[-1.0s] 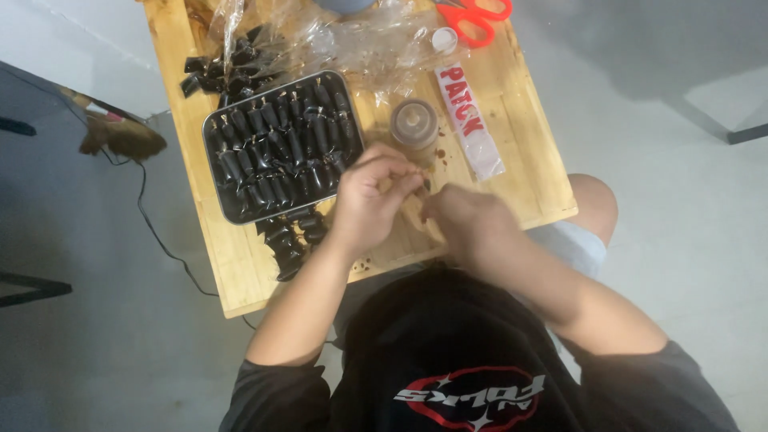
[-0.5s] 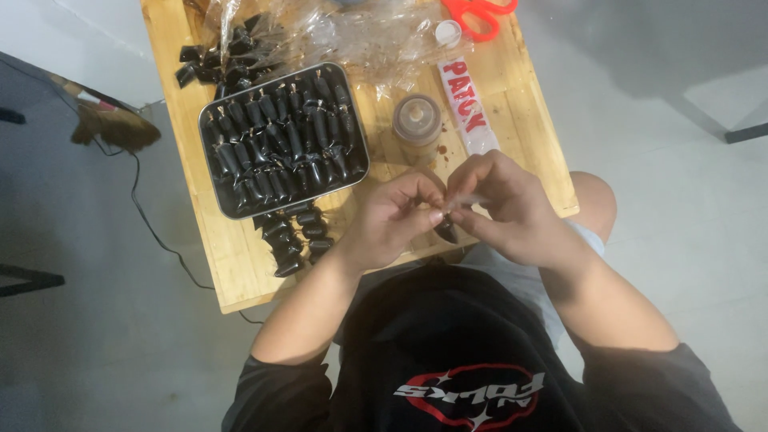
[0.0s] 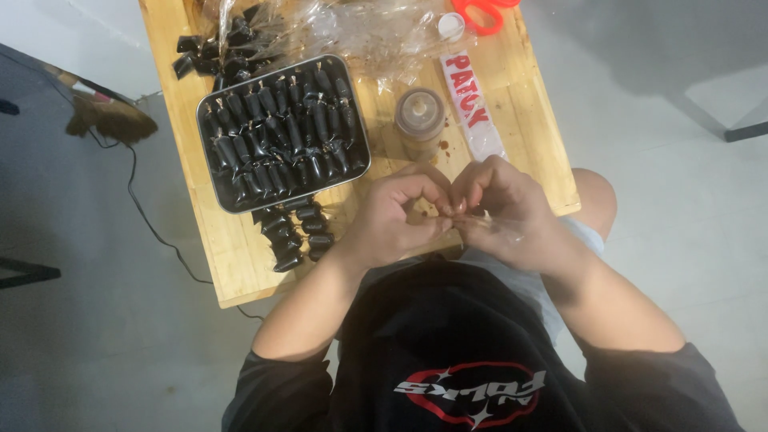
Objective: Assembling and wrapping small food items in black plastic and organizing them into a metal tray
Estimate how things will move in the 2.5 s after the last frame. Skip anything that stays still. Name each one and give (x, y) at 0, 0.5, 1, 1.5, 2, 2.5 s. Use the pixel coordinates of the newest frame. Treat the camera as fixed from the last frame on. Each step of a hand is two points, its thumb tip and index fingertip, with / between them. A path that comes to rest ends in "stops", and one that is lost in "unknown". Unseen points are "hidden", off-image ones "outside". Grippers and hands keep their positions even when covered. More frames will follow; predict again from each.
small clear plastic pouch with dark filling: (463, 228) (459, 236) (443, 247) (437, 251) (456, 244) (468, 235)
left hand: (457, 229)/(450, 213) (457, 234)/(453, 224) (440, 212)/(440, 212) (449, 235)/(453, 227) (466, 230)/(471, 221) (459, 220)/(460, 216)
right hand: (448, 224)/(472, 205) (448, 226)/(470, 221) (449, 225)/(467, 220) (453, 245)/(469, 235) (468, 219)/(465, 210) (471, 208)/(467, 209)

